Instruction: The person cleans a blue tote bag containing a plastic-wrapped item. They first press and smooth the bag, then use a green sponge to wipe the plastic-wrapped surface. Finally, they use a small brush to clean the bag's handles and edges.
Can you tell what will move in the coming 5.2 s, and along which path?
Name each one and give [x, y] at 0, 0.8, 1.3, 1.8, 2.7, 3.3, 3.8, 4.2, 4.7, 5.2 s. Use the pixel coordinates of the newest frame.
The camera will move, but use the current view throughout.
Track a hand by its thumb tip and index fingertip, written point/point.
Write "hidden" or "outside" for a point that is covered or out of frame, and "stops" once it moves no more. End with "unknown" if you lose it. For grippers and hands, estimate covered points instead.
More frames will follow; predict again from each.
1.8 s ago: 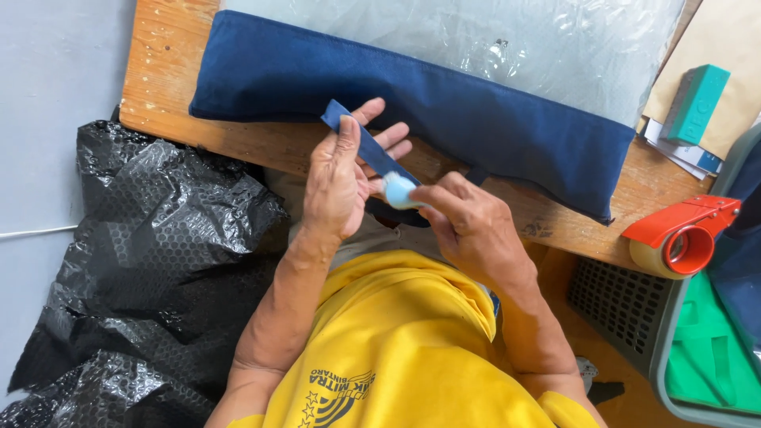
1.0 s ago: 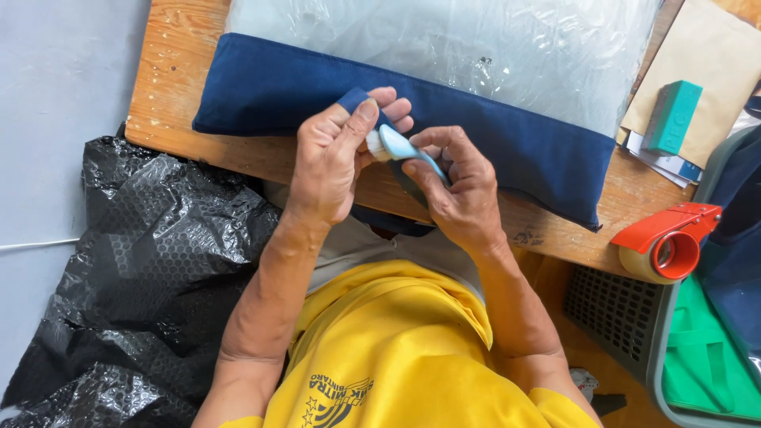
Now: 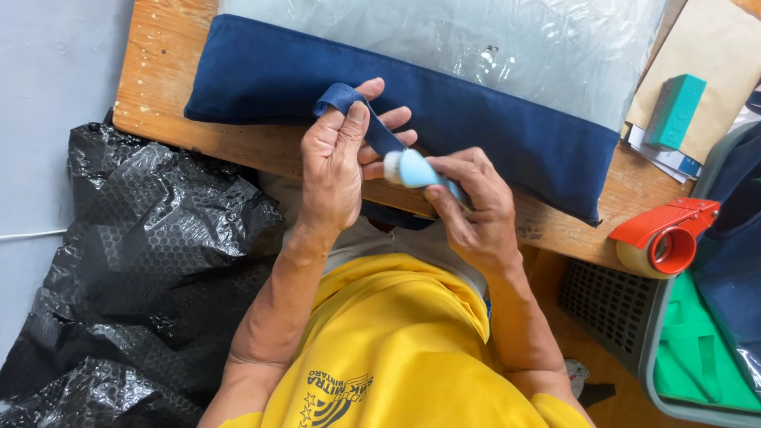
blue and clear tote bag with wrapped item: [422, 76] [421, 76] [428, 81] [421, 89] [419, 90] [445, 21] [449, 34] [443, 37] [438, 46] [446, 27]
small light blue brush: [433, 177] [438, 184] [427, 208] [412, 233] [480, 197] [487, 101] [525, 128] [515, 139] [502, 151] [525, 126]
left hand: [361, 107]/[382, 86] [345, 129]/[383, 122] [391, 184]/[392, 178] [364, 225]/[358, 221] [391, 254]/[383, 254] [407, 103]/[397, 109] [415, 205]/[404, 211] [411, 222]/[401, 223] [413, 226]/[403, 225] [406, 233]/[399, 230]
right hand: [427, 188]/[428, 161] [450, 187]/[435, 176] [429, 219]/[432, 200] [415, 242]/[415, 227] [474, 213]/[473, 202] [501, 98]/[508, 50] [525, 136]/[527, 118] [511, 154]/[506, 138] [496, 165]/[495, 147] [517, 142]/[515, 119]

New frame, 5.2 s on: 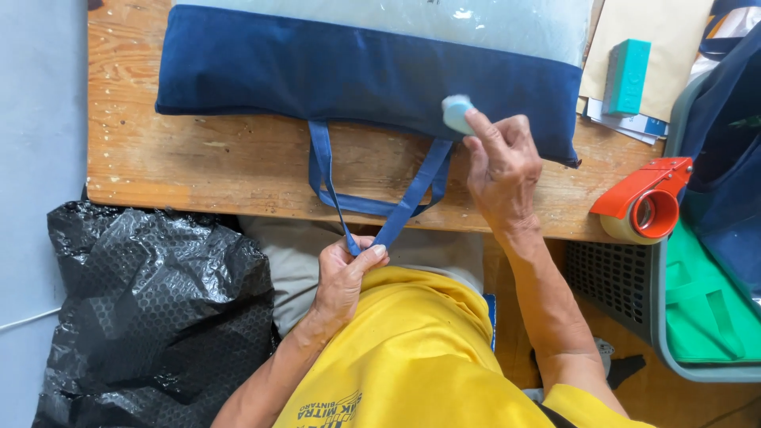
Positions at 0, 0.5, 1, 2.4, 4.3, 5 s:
small light blue brush: [470, 125] [467, 143] [417, 111] [477, 159] [474, 90] [456, 25]
left hand: [384, 247]/[378, 246] [377, 248]/[375, 242] [314, 147]/[276, 149] [371, 112]/[369, 98] unknown
right hand: [467, 142]/[459, 121] [473, 152]/[467, 134] [428, 120]/[420, 90] [477, 168]/[481, 151] [489, 96]/[475, 81] [460, 42]/[467, 4]

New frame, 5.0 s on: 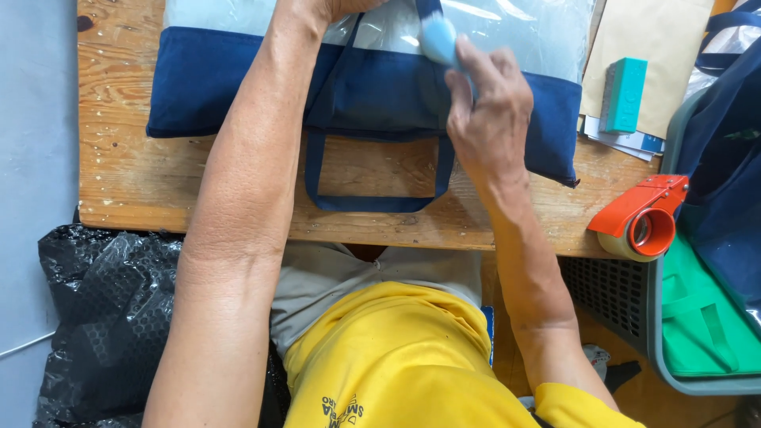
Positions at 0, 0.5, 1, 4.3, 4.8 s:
small light blue brush: [452, 57] [409, 108] [416, 133] [339, 284] [260, 148]
right hand: [455, 73]/[462, 37] [404, 125]/[420, 88] [411, 150]/[431, 114] [343, 287]/[359, 283] [269, 158]/[266, 150]

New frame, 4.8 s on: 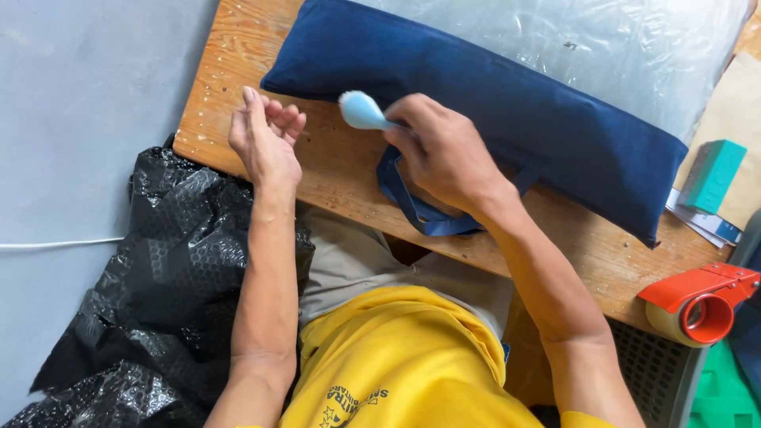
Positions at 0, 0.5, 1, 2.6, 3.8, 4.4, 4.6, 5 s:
blue and clear tote bag with wrapped item: [505, 74] [496, 79] [476, 80] [530, 100] [520, 111] [517, 117] stops
small light blue brush: [383, 121] [406, 117] [474, 145] [616, 182] [379, 178] [398, 174] [464, 194] [464, 211]
left hand: [260, 86]/[277, 96] [260, 69]/[270, 71] [378, 87]/[373, 95] outside [348, 155]/[354, 154] [364, 154]/[375, 155] [362, 153]/[371, 163] [361, 153]/[359, 165]
right hand: [388, 133]/[388, 125] [419, 125]/[418, 127] [479, 152]/[485, 161] [610, 173]/[624, 162] [385, 188]/[382, 174] [401, 183]/[403, 176] [463, 199]/[465, 192] [464, 218]/[470, 209]

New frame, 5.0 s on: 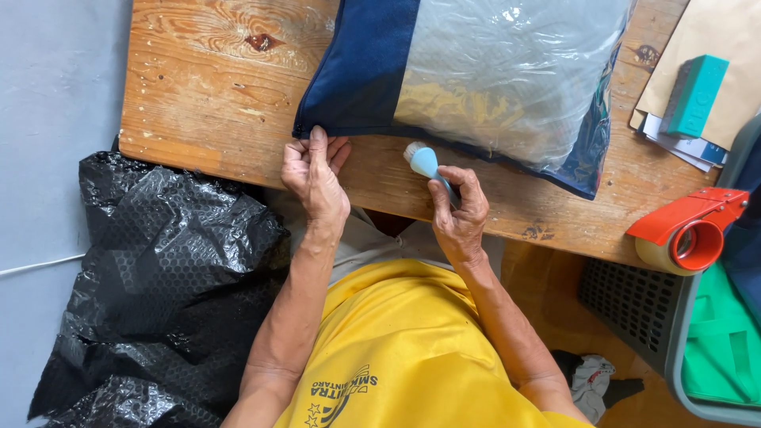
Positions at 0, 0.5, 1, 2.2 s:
blue and clear tote bag with wrapped item: [473, 65] [470, 65] [465, 70] [449, 77]
small light blue brush: [435, 174] [394, 150] [392, 157] [480, 195]
left hand: [317, 128]/[319, 142] [331, 134]/[336, 143] [359, 137]/[360, 140] [394, 150]/[405, 143]
right hand: [436, 181]/[441, 170] [392, 156]/[396, 148] [391, 164]/[395, 154] [480, 199]/[487, 198]

